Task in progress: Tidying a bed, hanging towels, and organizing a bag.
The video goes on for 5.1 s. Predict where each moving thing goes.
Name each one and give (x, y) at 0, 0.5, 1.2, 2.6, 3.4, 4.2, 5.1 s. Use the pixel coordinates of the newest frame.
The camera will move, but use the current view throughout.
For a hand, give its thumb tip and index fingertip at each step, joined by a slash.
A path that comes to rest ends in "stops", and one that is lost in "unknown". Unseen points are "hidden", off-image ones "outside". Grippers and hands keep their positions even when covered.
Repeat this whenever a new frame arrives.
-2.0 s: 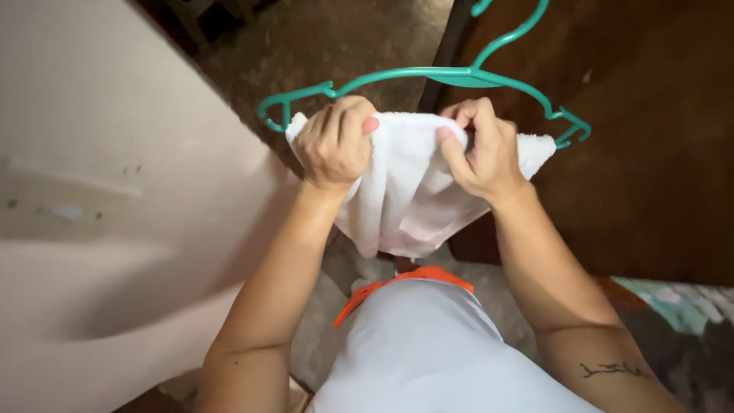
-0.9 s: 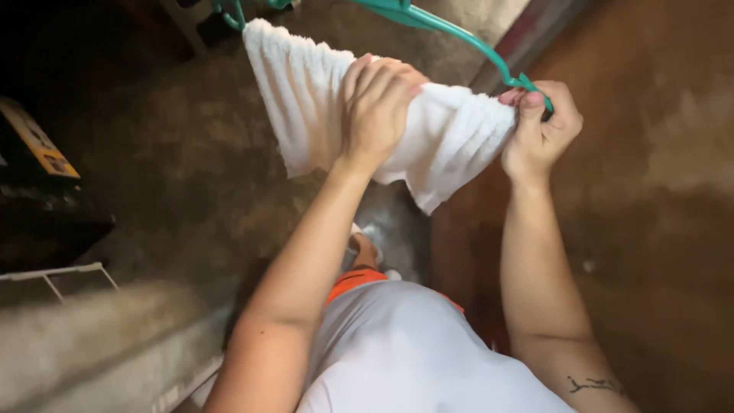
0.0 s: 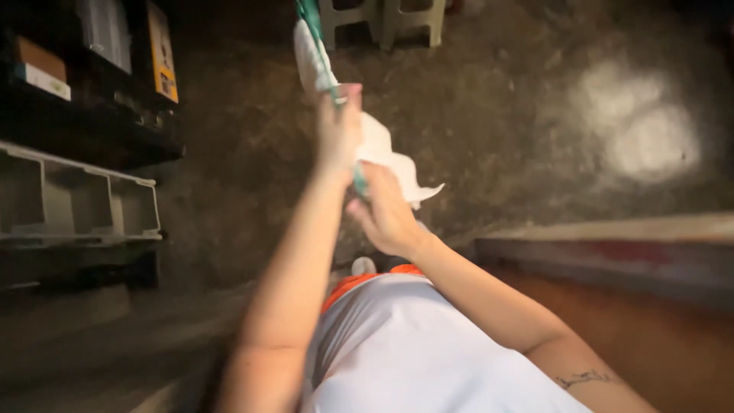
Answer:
teal plastic hanger: (319, 52) (268, 21) (286, 39) (413, 26) outside outside outside
white towel: (365, 143) (316, 106) (327, 102) (417, 100) outside outside outside
left hand: (354, 94)/(359, 92) (257, 53)/(270, 68) (296, 54)/(307, 61) (390, 10)/(373, 11) outside outside outside
right hand: (370, 191)/(374, 166) (449, 142)/(443, 136) (414, 120)/(405, 111) (502, 53)/(496, 54) outside outside outside

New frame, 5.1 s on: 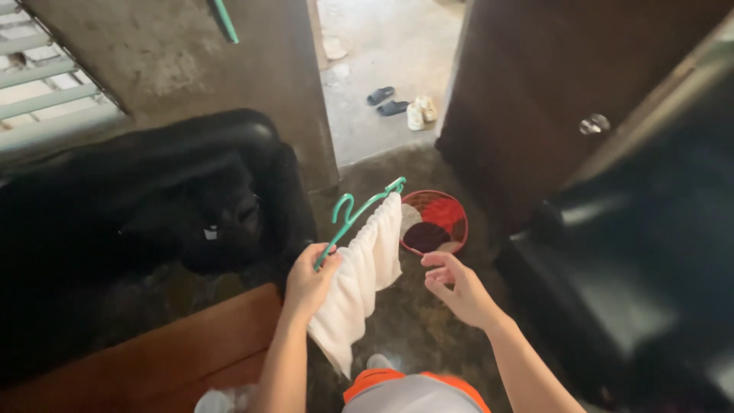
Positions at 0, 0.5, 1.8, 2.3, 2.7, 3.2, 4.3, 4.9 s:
teal plastic hanger: (350, 224) (289, 149) (246, 158) (295, 186) (430, 349) outside hidden hidden
white towel: (358, 275) (316, 161) (288, 154) (335, 183) (462, 320) outside hidden hidden
teal forked pole: (224, 18) (224, 18) outside (273, 21) (306, 156) (198, 402) outside outside
left hand: (339, 257)/(334, 252) (283, 168)/(282, 169) (259, 175)/(256, 184) (320, 208)/(314, 214) (468, 362)/(457, 369) outside unknown
right hand: (429, 282)/(427, 260) (364, 150)/(366, 139) outside (304, 93)/(317, 103) (377, 220)/(393, 221) (361, 377)/(375, 361) outside outside

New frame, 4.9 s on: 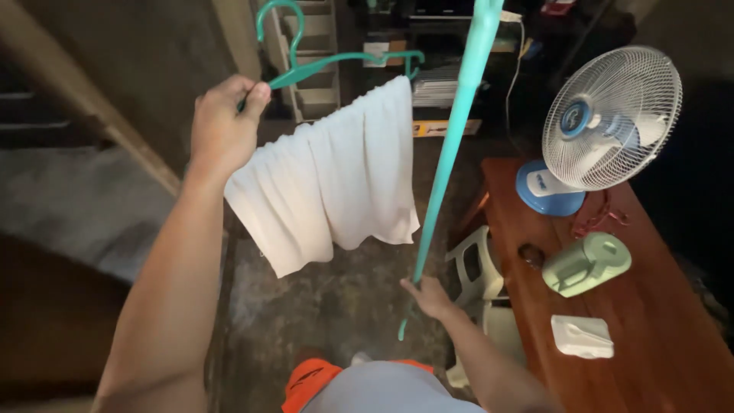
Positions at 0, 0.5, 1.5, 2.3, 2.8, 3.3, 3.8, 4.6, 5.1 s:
teal plastic hanger: (298, 75) outside outside outside outside outside hidden hidden hidden
white towel: (333, 178) (318, 70) outside outside (504, 15) outside outside outside outside
teal forked pole: (445, 166) (381, 157) (440, 85) (484, 53) (508, 43) (546, 18) outside outside outside
left hand: (266, 87)/(261, 92) outside outside outside unknown
right hand: (403, 283)/(409, 284) (372, 234)/(378, 239) (412, 133)/(417, 140) (436, 95)/(438, 104) (453, 82)/(457, 93) (483, 64)/(483, 75) (522, 19)/(520, 30) (538, 16)/(532, 27) outside

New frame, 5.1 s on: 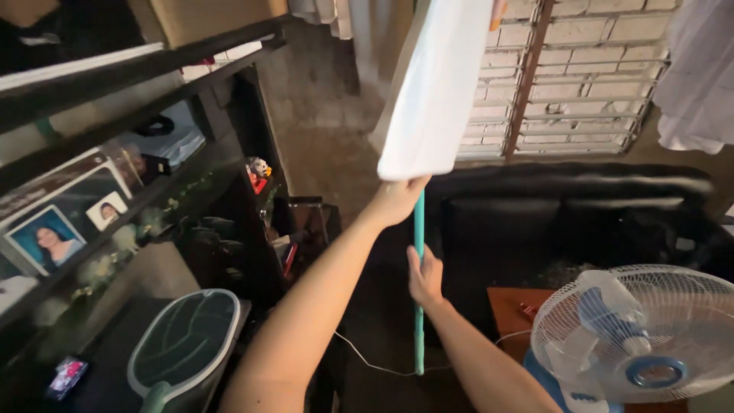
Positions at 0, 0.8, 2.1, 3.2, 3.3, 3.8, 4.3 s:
white towel: (436, 86) (473, 15) outside (353, 30) (353, 30) hidden hidden
teal forked pole: (420, 206) (427, 84) (384, 46) (391, 124) (390, 137) (380, 168) (387, 247)
left hand: (427, 178)/(425, 163) (428, 112)/(420, 64) (380, 95)/(373, 58) (399, 157)/(380, 136) (401, 158)/(386, 140) (395, 188)/(388, 183) (402, 309)/(394, 299)
right hand: (411, 246)/(412, 258) (418, 169)/(419, 180) (381, 72)/(384, 76) (398, 201)/(398, 212) (399, 217)/(398, 227) (395, 302)/(394, 307) (390, 373)/(392, 365)

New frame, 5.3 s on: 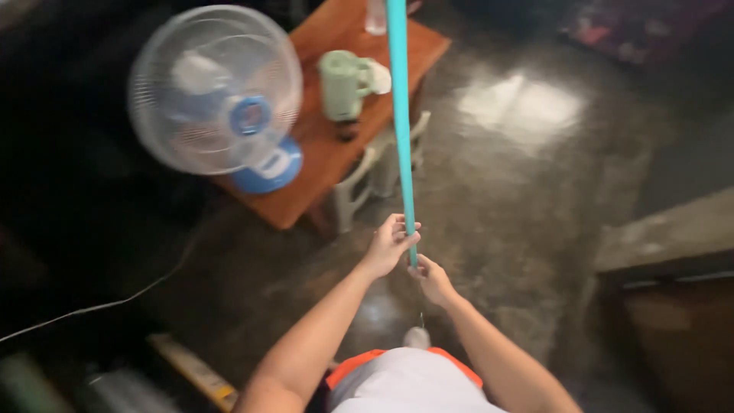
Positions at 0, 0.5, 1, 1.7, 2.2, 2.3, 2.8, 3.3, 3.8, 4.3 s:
teal forked pole: (405, 166) (474, 129) (519, 49) outside outside outside outside outside outside outside
left hand: (414, 234)/(410, 223) (501, 194)/(500, 185) (542, 94)/(539, 86) outside outside outside outside outside outside outside
right hand: (408, 268)/(406, 260) (490, 249)/(489, 239) (537, 138)/(532, 131) (563, 13)/(558, 13) outside outside outside outside outside outside

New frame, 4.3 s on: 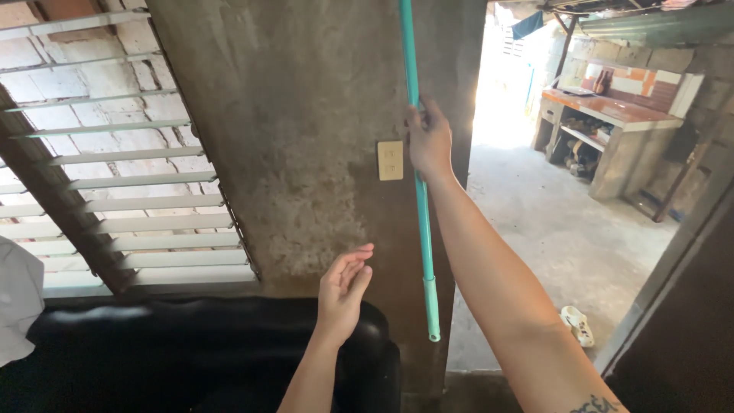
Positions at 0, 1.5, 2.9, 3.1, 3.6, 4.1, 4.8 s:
teal forked pole: (414, 109) (376, 208) (371, 255) stops
left hand: (368, 268)/(372, 255) (317, 393)/(310, 382) outside outside outside outside outside
right hand: (409, 108)/(415, 94) (374, 223)/(377, 215) outside (307, 384)/(303, 376) outside outside outside/(326, 412)

